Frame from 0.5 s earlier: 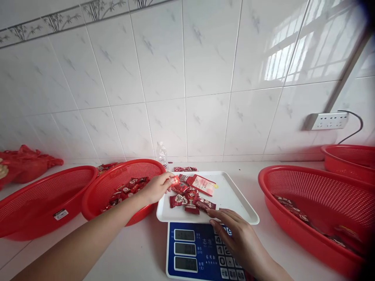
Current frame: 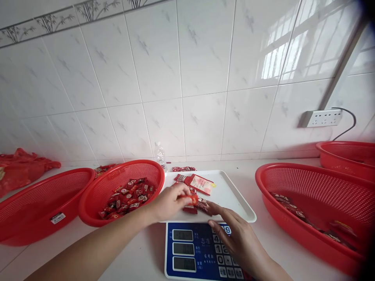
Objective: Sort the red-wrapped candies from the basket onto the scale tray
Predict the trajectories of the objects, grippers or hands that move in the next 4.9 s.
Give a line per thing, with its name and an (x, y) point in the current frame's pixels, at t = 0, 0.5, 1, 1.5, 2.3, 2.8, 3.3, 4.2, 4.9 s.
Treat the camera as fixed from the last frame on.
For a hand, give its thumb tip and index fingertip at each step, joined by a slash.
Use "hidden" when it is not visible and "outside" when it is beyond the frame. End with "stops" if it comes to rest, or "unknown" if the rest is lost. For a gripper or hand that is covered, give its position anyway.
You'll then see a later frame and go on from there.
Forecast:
small bright red candy: (194, 200) (213, 212) (201, 236) (214, 219) (213, 219) (212, 219) (211, 217) (216, 219) (216, 219)
dark red candy packet: (177, 200) (178, 200) (199, 215) (217, 207) (216, 209) (215, 208) (214, 208) (219, 208) (218, 209)
red candy packet: (178, 188) (178, 188) (178, 188) (177, 187) hidden hidden (40, 212) stops
pink packet with red candies: (202, 184) (202, 184) (202, 184) (202, 184) (202, 184) (202, 184) (202, 184) (199, 181) (190, 183)
left hand: (192, 199)/(191, 200) (181, 205)/(181, 195) (193, 221)/(199, 215) (180, 193)/(179, 179) (198, 188)/(192, 192) (88, 162)/(85, 165) (183, 180)/(182, 166) (200, 185)/(197, 176) (183, 187)/(191, 183)
right hand: (211, 222)/(204, 204) (221, 217)/(217, 211) (207, 237)/(200, 236) (219, 222)/(215, 220) (218, 223)/(213, 219) (218, 222)/(212, 218) (217, 221)/(212, 218) (221, 223)/(216, 218) (221, 222)/(215, 219)

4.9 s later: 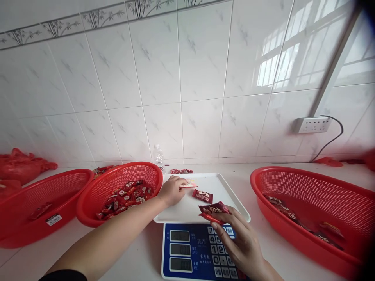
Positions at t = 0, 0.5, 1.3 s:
pink packet with red candies: (187, 184) (209, 188) (158, 163)
left hand: (181, 189)/(188, 185) (216, 208)/(215, 191) (153, 163)/(153, 164)

